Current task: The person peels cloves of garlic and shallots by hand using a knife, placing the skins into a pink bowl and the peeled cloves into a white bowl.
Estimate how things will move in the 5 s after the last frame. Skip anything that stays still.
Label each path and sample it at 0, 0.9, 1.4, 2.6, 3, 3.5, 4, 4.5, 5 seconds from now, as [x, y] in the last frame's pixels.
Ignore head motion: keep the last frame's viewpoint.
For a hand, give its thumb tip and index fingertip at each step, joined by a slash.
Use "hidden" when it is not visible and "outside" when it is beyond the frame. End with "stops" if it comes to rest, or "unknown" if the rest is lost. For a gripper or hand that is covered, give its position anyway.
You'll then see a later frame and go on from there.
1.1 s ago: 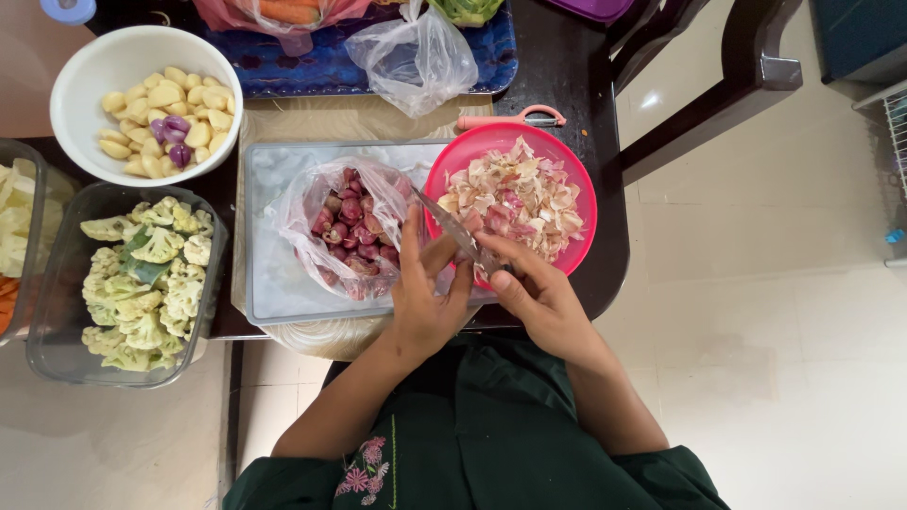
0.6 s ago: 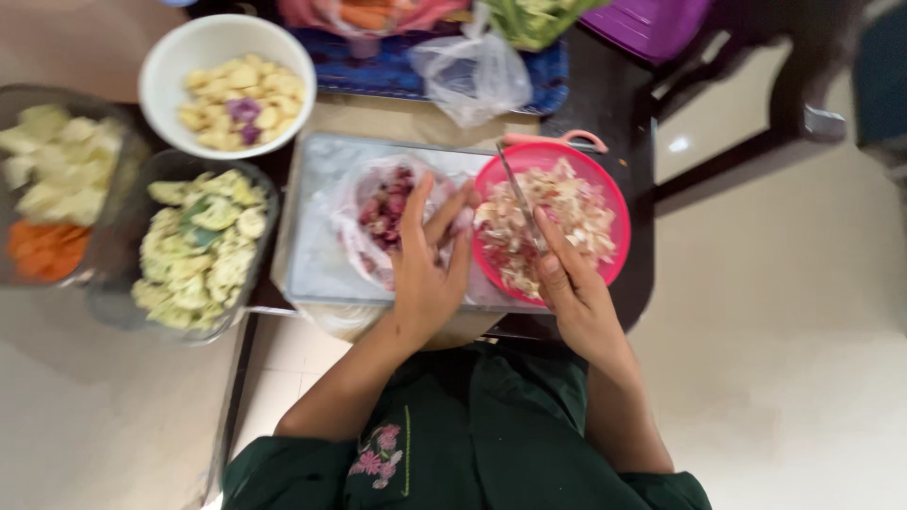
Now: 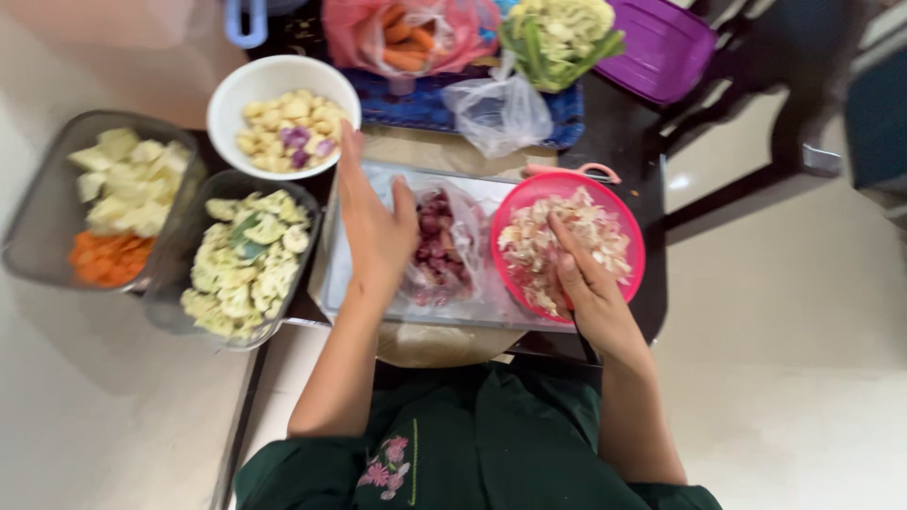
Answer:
small kitchen knife: [564, 290] [616, 241] [572, 219] [497, 238] [521, 235] [592, 227] [590, 228] [560, 264] [592, 265]
unpeeled red shallot: hidden hidden hidden hidden hidden hidden [524, 255] [545, 268] [569, 260]
left hand: [394, 184]/[341, 129] [540, 239]/[553, 219] [400, 232]/[401, 221] [431, 228]/[413, 216] [415, 235]/[417, 218] [434, 247]/[427, 238] [543, 261]/[543, 232] [561, 272]/[568, 261] [565, 267]/[578, 242]
right hand: [562, 256]/[555, 212] [597, 253]/[591, 239] [576, 249]/[592, 244] [515, 271]/[515, 233] [536, 271]/[542, 239] [590, 258]/[587, 242] [590, 261]/[607, 233] [585, 300]/[578, 258] [613, 294]/[594, 271]

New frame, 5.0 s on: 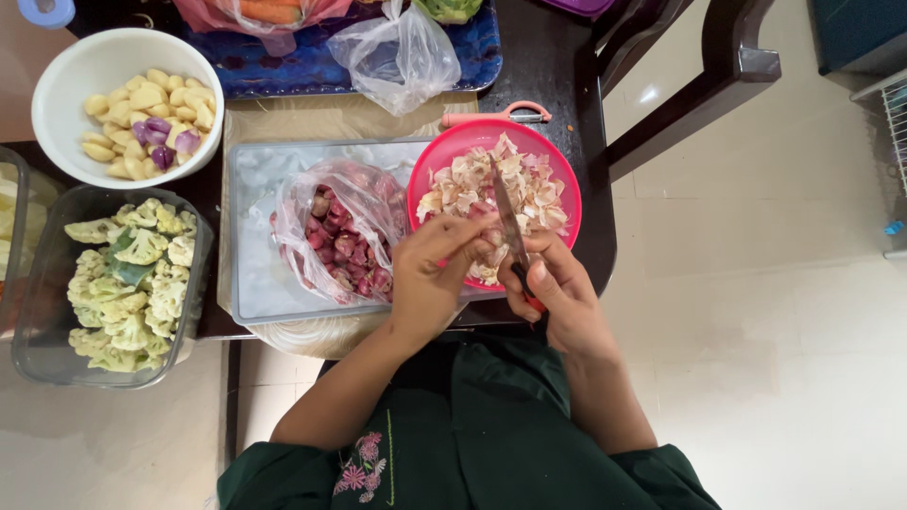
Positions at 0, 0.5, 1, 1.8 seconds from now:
small kitchen knife: [512, 238] [509, 250] [455, 257] [477, 240]
unpeeled red shallot: [486, 237] [475, 242] [460, 240] [458, 238]
left hand: [484, 245]/[492, 216] [464, 252]/[482, 226] [451, 253]/[458, 223] [451, 251]/[453, 224]
right hand: [537, 267]/[517, 244] [524, 253]/[505, 224] [484, 287]/[475, 237] [505, 268]/[479, 236]

